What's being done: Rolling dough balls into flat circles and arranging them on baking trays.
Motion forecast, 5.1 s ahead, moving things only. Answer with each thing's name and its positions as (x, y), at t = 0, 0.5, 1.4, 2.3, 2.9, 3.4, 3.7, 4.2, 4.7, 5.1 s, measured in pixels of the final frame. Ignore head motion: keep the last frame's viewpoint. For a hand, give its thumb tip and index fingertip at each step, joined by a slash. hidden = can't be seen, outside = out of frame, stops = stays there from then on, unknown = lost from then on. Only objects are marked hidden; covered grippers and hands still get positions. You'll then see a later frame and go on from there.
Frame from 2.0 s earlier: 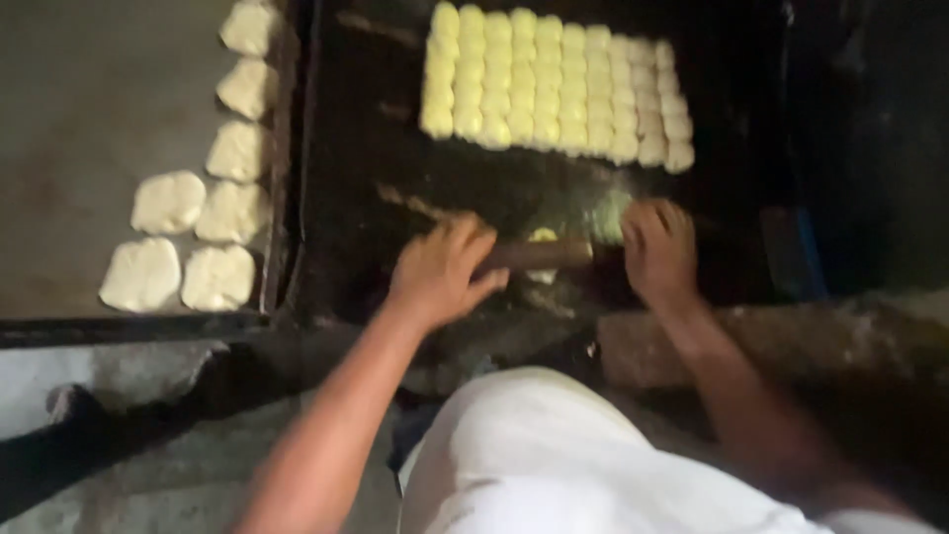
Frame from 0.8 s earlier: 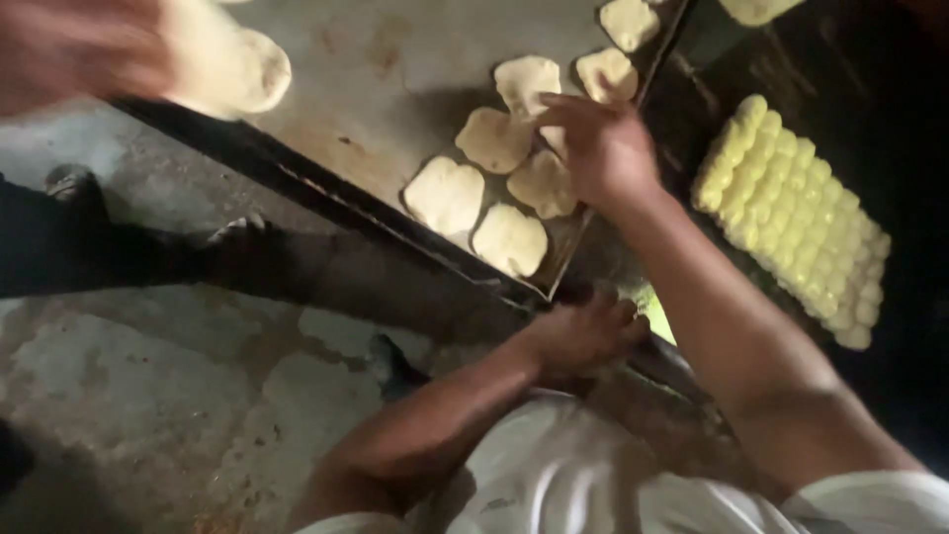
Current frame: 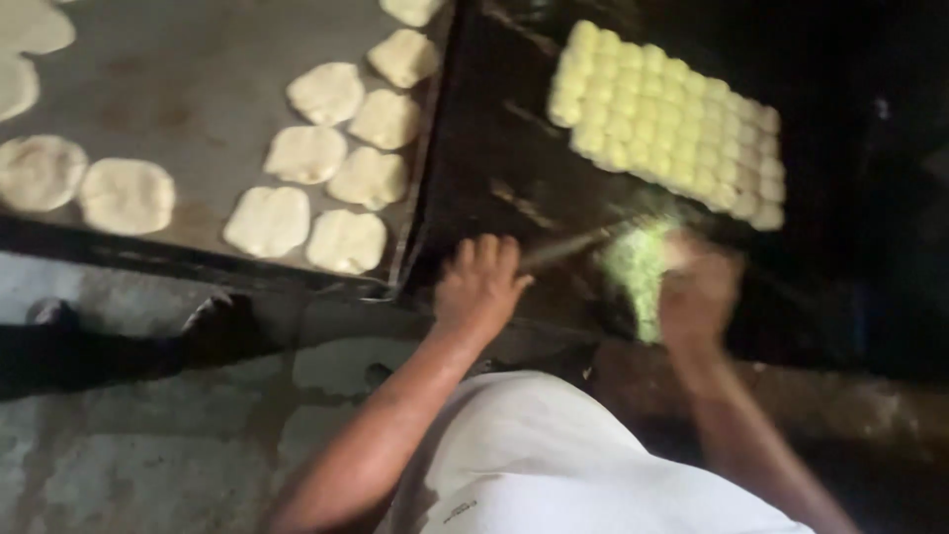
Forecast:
wooden rolling pin: (546, 255) (600, 269) (558, 321) (564, 305) (564, 239) (649, 249) (610, 306) (589, 334) (566, 349) (547, 310)
pale dough piece: (667, 255) (642, 295) (619, 285) (366, 35) stops
pale dough piece: (565, 110) (565, 110) (565, 110) (567, 121) (632, 276) (642, 281) (642, 281) (519, 175) outside outside
left hand: (528, 287)/(513, 244) (570, 284)/(560, 235) (511, 338)/(534, 297) (508, 310)/(526, 283) (544, 268)/(529, 227) (628, 242)/(612, 210) (563, 322)/(590, 278) (538, 345)/(557, 317) (519, 353)/(546, 321) (508, 332)/(521, 289)
right hand: (670, 263)/(672, 236) (689, 314)/(687, 297) (623, 269)/(625, 260) (573, 129)/(564, 108) (621, 323)/(635, 274) (739, 240)/(738, 243) (671, 286)/(674, 263) (554, 162)/(548, 144) (541, 23)/(524, 14) (604, 167)/(595, 144)

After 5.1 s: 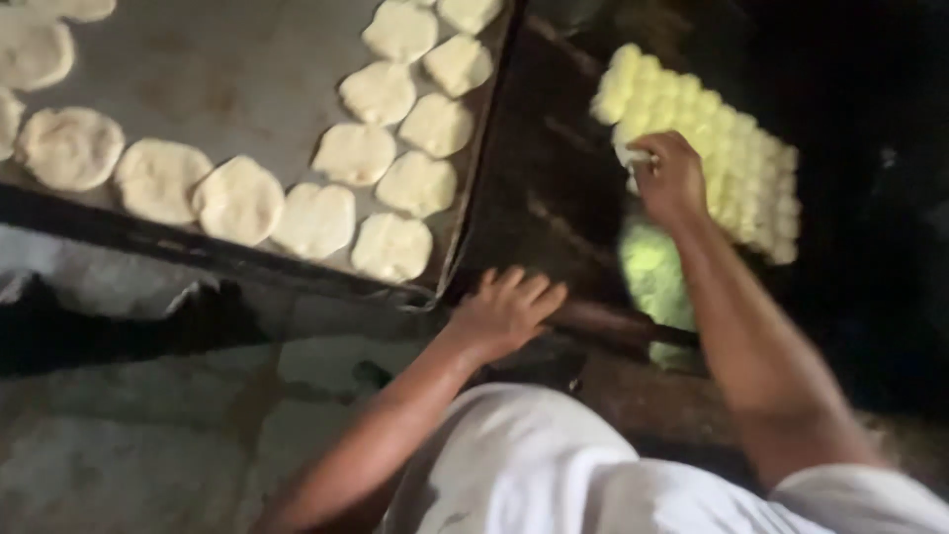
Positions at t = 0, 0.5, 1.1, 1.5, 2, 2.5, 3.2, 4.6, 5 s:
wooden rolling pin: (587, 319) (610, 245) (663, 281) (615, 329) (604, 320) (602, 336) (615, 246) (633, 335) (622, 343)
pale dough piece: (632, 153) (679, 295) (679, 302) (676, 298) hidden hidden hidden hidden hidden
pale dough piece: (669, 178) (669, 178) (669, 178) (669, 178) (669, 178) (669, 178) (689, 309) (446, 140) (353, 128)
left hand: (545, 337)/(563, 296) (581, 277)/(576, 232) (648, 281)/(653, 234) (575, 337)/(596, 292) (562, 319)/(576, 293) (561, 335)/(577, 301) (590, 276)/(580, 234) (597, 338)/(626, 292) (577, 349)/(598, 322)
right hand: (650, 184)/(644, 161) (651, 340)/(677, 289) (747, 288)/(741, 274) (672, 283)/(678, 275) outside (691, 159)/(684, 132) (665, 346)/(681, 314) (470, 148)/(462, 123) (560, 112)/(537, 106)

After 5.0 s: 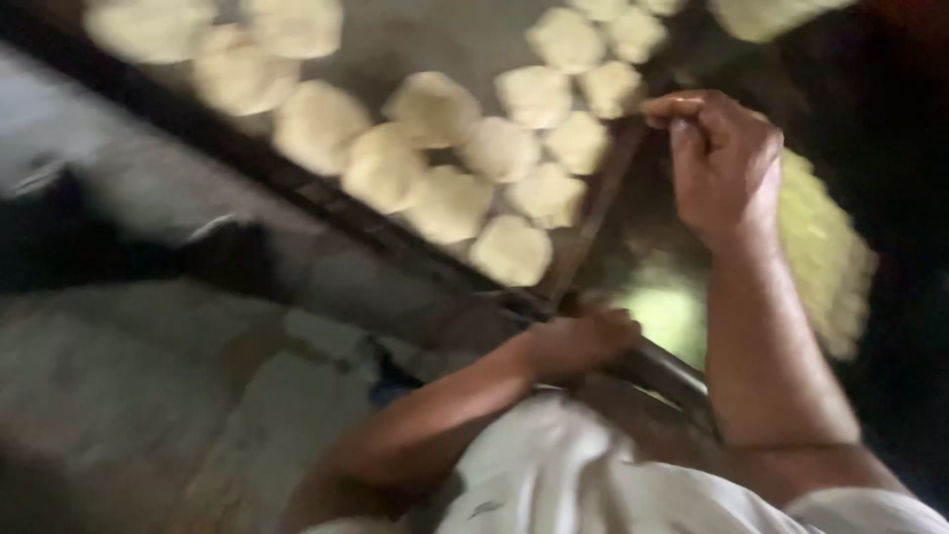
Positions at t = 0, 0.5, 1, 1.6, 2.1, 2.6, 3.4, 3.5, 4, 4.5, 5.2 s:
wooden rolling pin: (652, 368) (667, 334) (700, 281) (697, 356) (674, 346) (663, 350) (698, 295) (686, 292) (725, 336) (710, 376) (674, 359)
pale dough piece: hidden (808, 268) (739, 355) (713, 332) (698, 297) (507, 45) stops
pale dough piece: (789, 246) (789, 246) (789, 246) (789, 246) (789, 246) (773, 282) (746, 340) (745, 346) (738, 359) (738, 349) (541, 3)
left hand: (604, 362)/(632, 341) (623, 344)/(648, 302) (662, 293)/(673, 252) (673, 355)/(705, 314) (621, 342)/(654, 308) (624, 338)/(646, 318) (663, 316)/(672, 272) (657, 310)/(665, 265) (705, 340)/(713, 295) (659, 367)/(700, 337) (628, 351)/(651, 331)
right hand: (676, 123)/(653, 111) (794, 283)/(804, 253) (699, 394)/(738, 348) (756, 360)/(756, 342) (714, 287)/(711, 270) (589, 54)/(561, 55) (750, 357)/(777, 317) (731, 366)/(764, 319) (811, 354)/(807, 348) (755, 349)/(767, 331) (553, 54)/(544, 26)

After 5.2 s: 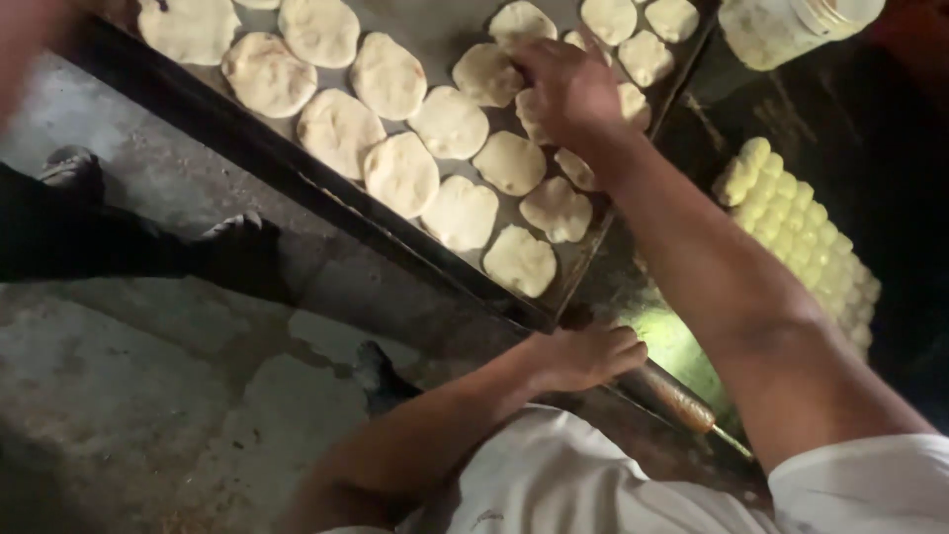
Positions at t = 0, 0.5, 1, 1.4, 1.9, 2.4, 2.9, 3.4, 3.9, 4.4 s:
wooden rolling pin: (660, 389) (682, 398) (706, 325) (751, 373) (746, 402) (707, 398) (674, 389) (696, 384) (727, 337) (772, 370)
pale dough piece: (830, 308) (830, 308) (809, 405) (853, 430) (853, 430) (742, 323) outside stops
pale dough piece: (839, 325) (839, 325) (839, 325) (839, 325) (839, 325) (838, 328) (837, 331) (836, 334) (733, 387) outside
left hand: (613, 377)/(638, 358) (624, 380)/(657, 360) (664, 347)/(677, 304) (709, 380)/(736, 335) (698, 391)/(742, 361) (647, 385)/(674, 365) (627, 371)/(650, 354) (645, 382)/(680, 347) (686, 356)/(704, 316) (776, 378)/(767, 338)
right hand: (549, 77)/(541, 49) (852, 311)/(847, 287) (782, 418)/(800, 380) (802, 451)/(803, 430) (783, 409)/(783, 398) (748, 303)/(747, 289) (655, 21)/(654, 1) (824, 348)/(827, 322) (780, 436)/(816, 393) (861, 394)/(854, 393)

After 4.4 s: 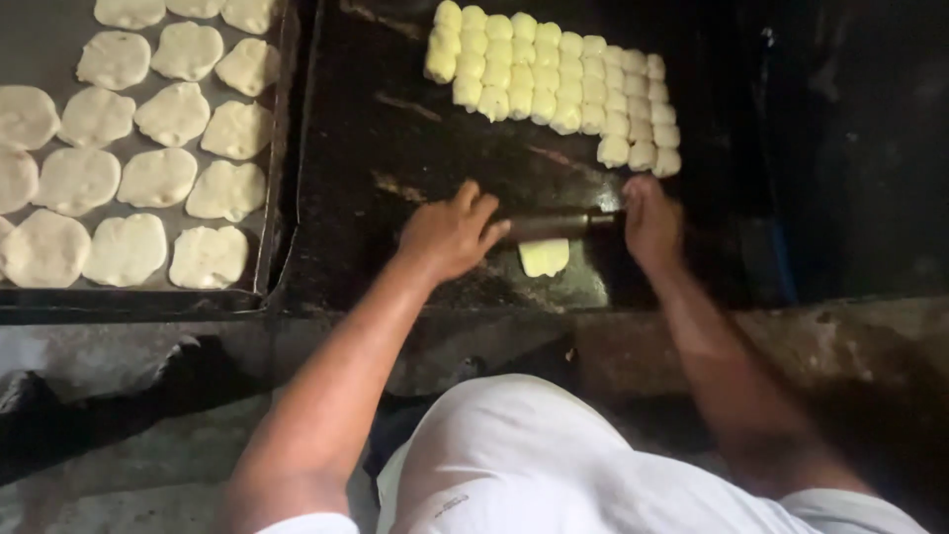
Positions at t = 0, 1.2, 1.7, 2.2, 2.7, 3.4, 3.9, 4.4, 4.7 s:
wooden rolling pin: (534, 225) (454, 284) (478, 295) (477, 222) (573, 256) (545, 286) (509, 303) (518, 293) (527, 247)
pale dough piece: (612, 151) hidden (532, 153) (586, 245) (593, 239) (621, 256) (122, 75) (123, 58) (123, 58)
pale dough piece: (642, 156) (642, 156) (642, 156) (642, 156) (642, 156) (642, 156) (669, 157) (698, 159) (717, 160)
left hand: (512, 234)/(495, 204) (420, 290)/(429, 264) (440, 309)/(452, 272) (463, 260)/(441, 220) (539, 268)/(531, 220) (506, 306)/(515, 259) (476, 310)/(485, 279) (480, 309)/(487, 272) (505, 278)/(492, 232)
right hand: (634, 194)/(632, 197) outside (552, 155)/(533, 145) (592, 267)/(582, 217) (671, 234)/(668, 228) (621, 244)/(623, 234) (152, 114)/(121, 100) (584, 176)/(567, 162) (708, 172)/(708, 146)

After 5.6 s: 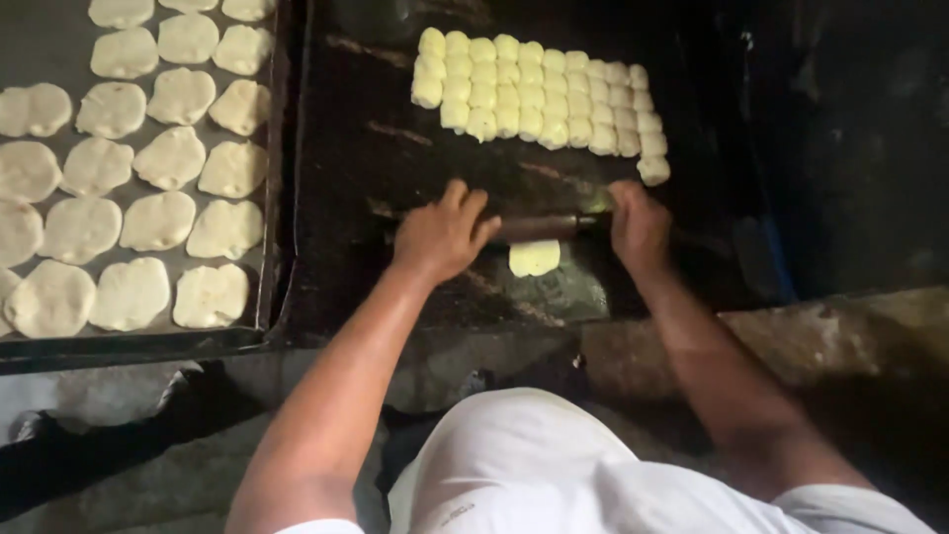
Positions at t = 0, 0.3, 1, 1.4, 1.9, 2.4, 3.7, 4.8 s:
wooden rolling pin: (519, 228) (515, 268) (485, 317) (492, 313) (506, 323) (478, 312) (493, 227) (526, 329)
pale dough piece: (534, 257) (534, 257) (534, 257) (534, 257) (470, 206) (120, 57) stops
pale dough piece: (654, 171) (654, 171) (654, 171) (654, 171) hidden hidden (593, 249) (597, 269)
left hand: (496, 240)/(480, 204) (479, 286)/(476, 228) (450, 331)/(459, 296) (446, 324)/(460, 294) (457, 332)/(472, 304) (445, 319)/(449, 291) (476, 253)/(452, 217) (482, 349)/(490, 301)
right hand: (618, 199)/(618, 194) (605, 234)/(603, 228) (589, 206)/(603, 190) (586, 222)/(599, 191) (489, 192)/(487, 150) (151, 76)/(112, 71) (576, 296)/(584, 242) (609, 251)/(611, 242)

